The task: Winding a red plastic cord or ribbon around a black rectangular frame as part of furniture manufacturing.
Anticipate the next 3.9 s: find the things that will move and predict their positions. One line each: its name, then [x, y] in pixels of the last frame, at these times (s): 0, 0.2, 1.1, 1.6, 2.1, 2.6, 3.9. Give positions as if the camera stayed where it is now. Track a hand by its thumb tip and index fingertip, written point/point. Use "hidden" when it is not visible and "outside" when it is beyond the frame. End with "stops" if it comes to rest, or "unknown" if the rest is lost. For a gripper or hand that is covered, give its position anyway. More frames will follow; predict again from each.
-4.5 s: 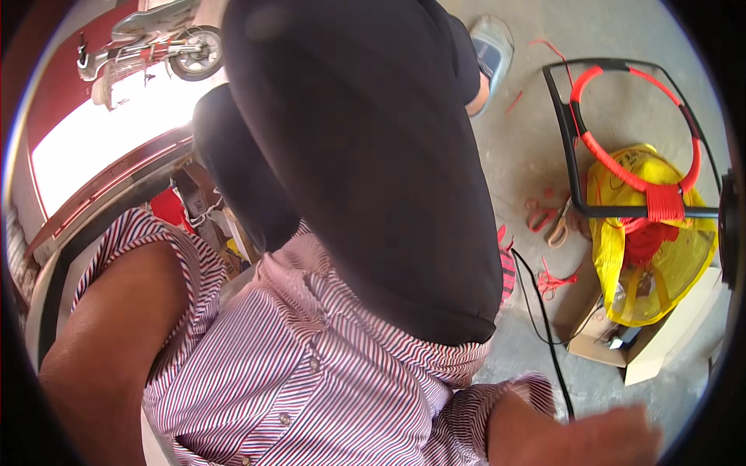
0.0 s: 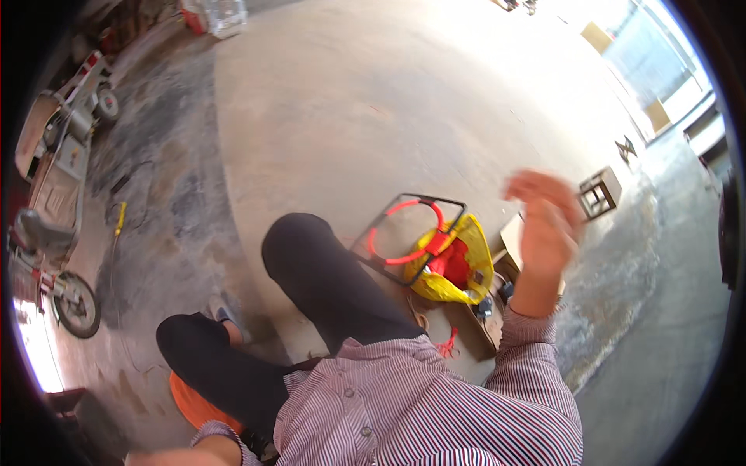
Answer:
black rectangular frame with red-wrapped ring: [407, 236] [407, 236] [411, 228] [410, 243] [409, 237] [395, 224] [245, 339]
bundle of red plastic cord: hidden hidden hidden hidden hidden [444, 270] [386, 318]
right hand: [543, 206]/[530, 187] [485, 234]/[477, 235] [441, 257]/[439, 258] [428, 268]/[430, 270] [419, 268]/[417, 269] [448, 265]/[442, 263] [377, 311]/[369, 305]

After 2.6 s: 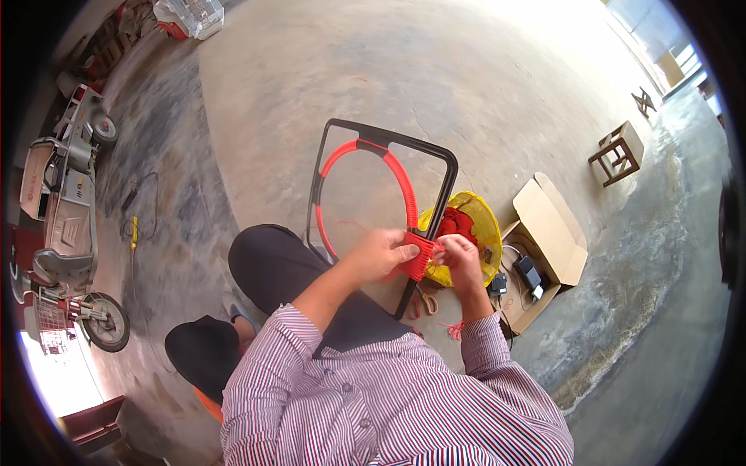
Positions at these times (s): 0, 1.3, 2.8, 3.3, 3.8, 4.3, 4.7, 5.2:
black rectangular frame with red-wrapped ring: [373, 210] [236, 343] [232, 358] stops
bundle of red plastic cord: [441, 250] [360, 319] [302, 332] [300, 330] [310, 324] [311, 329] [314, 321] [305, 319]
left hand: [416, 249]/[421, 246] [275, 335]/[291, 325] [272, 347]/[277, 334] [264, 332]/[270, 342] [265, 333]/[275, 333] [284, 334]/[295, 324] [275, 332]/[287, 327] [269, 334]/[282, 331]
right hand: [444, 246]/[438, 243] [350, 313]/[344, 305] [286, 330]/[288, 326] [285, 329]/[286, 325] [295, 325]/[299, 322] [298, 330]/[301, 328] [298, 318]/[303, 320] [297, 331]/[295, 315]

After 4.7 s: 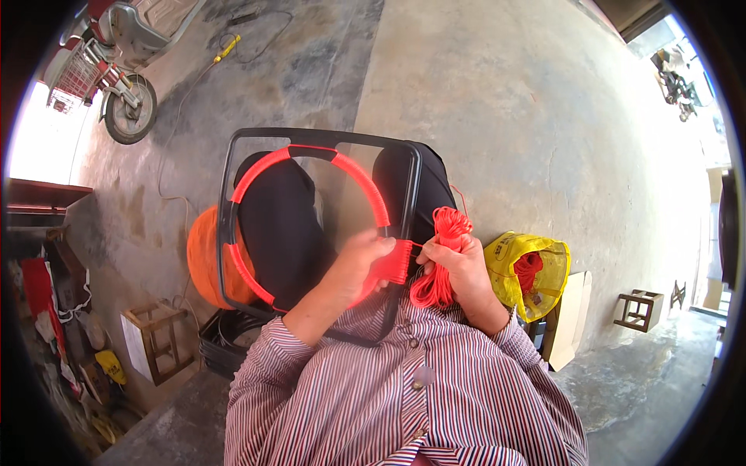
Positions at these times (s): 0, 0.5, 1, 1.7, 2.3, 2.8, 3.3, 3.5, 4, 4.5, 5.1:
bundle of red plastic cord: [442, 256] [436, 249] [537, 237] [432, 255] [402, 208] [575, 236] [477, 243] [484, 251] [469, 198] [339, 213] [564, 257]
left hand: [391, 240]/[400, 242] [390, 238]/[396, 244] [368, 219]/[389, 235] [368, 217]/[399, 219] [361, 241]/[354, 214] [354, 208]/[365, 197] [370, 235]/[393, 218] [371, 231]/[389, 218] [355, 221]/[371, 213] [364, 239]/[368, 216] [369, 231]/[383, 210]
right hand: [429, 243]/[427, 247] [421, 255]/[425, 239] [538, 217]/[536, 214] [416, 259]/[414, 224] [398, 222]/[396, 197] [594, 216]/[590, 220] [458, 241]/[456, 232] [469, 239]/[475, 246] [467, 208]/[473, 186] [420, 232]/[424, 215] [606, 241]/[590, 225]

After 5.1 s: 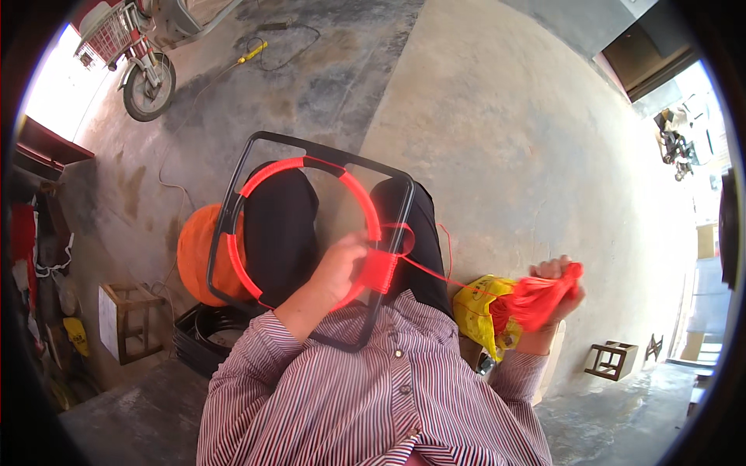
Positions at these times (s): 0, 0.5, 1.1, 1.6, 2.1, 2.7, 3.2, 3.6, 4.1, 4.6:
black rectangular frame with red-wrapped ring: [307, 235] [311, 237] [307, 235] [320, 241] [315, 241] [311, 235] [313, 240] [313, 238] [304, 242] [306, 239]
bundle of red plastic cord: [539, 296] [448, 271] [584, 280] [418, 290] [378, 255] [542, 277] [452, 277] [442, 297] [508, 286] [390, 222]
left hand: [361, 251]/[377, 234] [377, 257]/[386, 253] [367, 235]/[386, 241] [363, 233]/[403, 247] [369, 264]/[358, 232] [363, 233]/[380, 226] [370, 256]/[393, 245] [369, 255]/[387, 248] [359, 253]/[377, 244] [354, 251]/[355, 222]
right hand: [580, 284]/[566, 268] [428, 260]/[433, 254] [603, 267]/[601, 269] [401, 281]/[400, 245] [367, 267]/[372, 228] [565, 255]/[557, 254] [436, 262]/[439, 264] [429, 280]/[434, 287] [518, 256]/[517, 256] [396, 239]/[404, 213]

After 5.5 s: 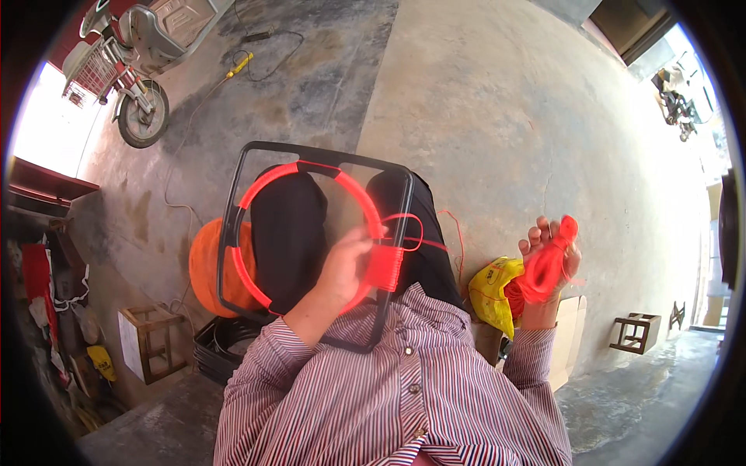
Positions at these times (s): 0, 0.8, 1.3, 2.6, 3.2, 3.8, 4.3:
bundle of red plastic cord: [545, 262] [493, 277] [440, 286] [525, 244] [444, 255] [413, 260] [520, 263]
left hand: [366, 244]/[380, 228] [375, 250]/[374, 247] [336, 223]/[366, 229] [359, 225]/[378, 217] [366, 251]/[389, 240] [363, 256]/[383, 240] [362, 243]/[382, 235]
right hand: [567, 247]/[555, 232] [485, 271]/[491, 259] [443, 299]/[433, 279] [536, 217]/[531, 211] [455, 228]/[452, 233] [404, 261]/[403, 258] [524, 235]/[521, 233]

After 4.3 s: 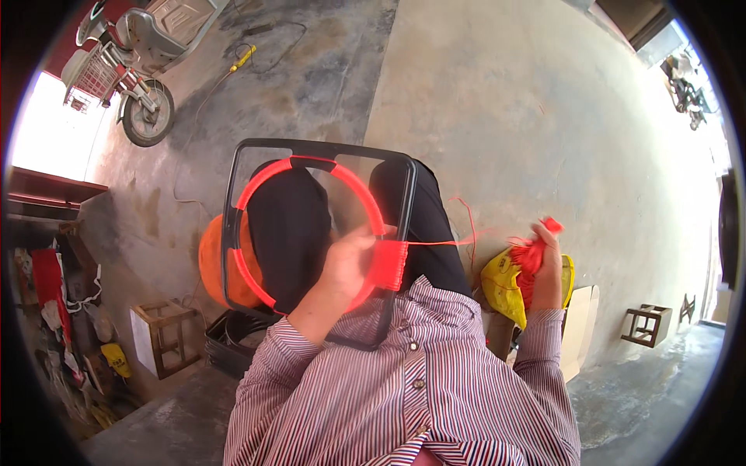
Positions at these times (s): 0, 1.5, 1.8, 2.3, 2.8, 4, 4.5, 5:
bundle of red plastic cord: [534, 254] [431, 220] [407, 223] [442, 229] [449, 247] [604, 244] [432, 275] [389, 226]
left hand: [368, 236]/[389, 227] [396, 245]/[393, 229] [388, 241]/[386, 239] [364, 220]/[373, 223] [402, 249]/[406, 230] [384, 237]/[396, 228] [363, 224]/[398, 228] [368, 254]/[358, 220]
right hand: [538, 225]/[535, 223] [461, 212]/[454, 201] [394, 237]/[400, 212] [434, 236]/[433, 209] [509, 220]/[474, 222] [618, 229]/[612, 228] [418, 257]/[412, 210] [380, 237]/[378, 206]

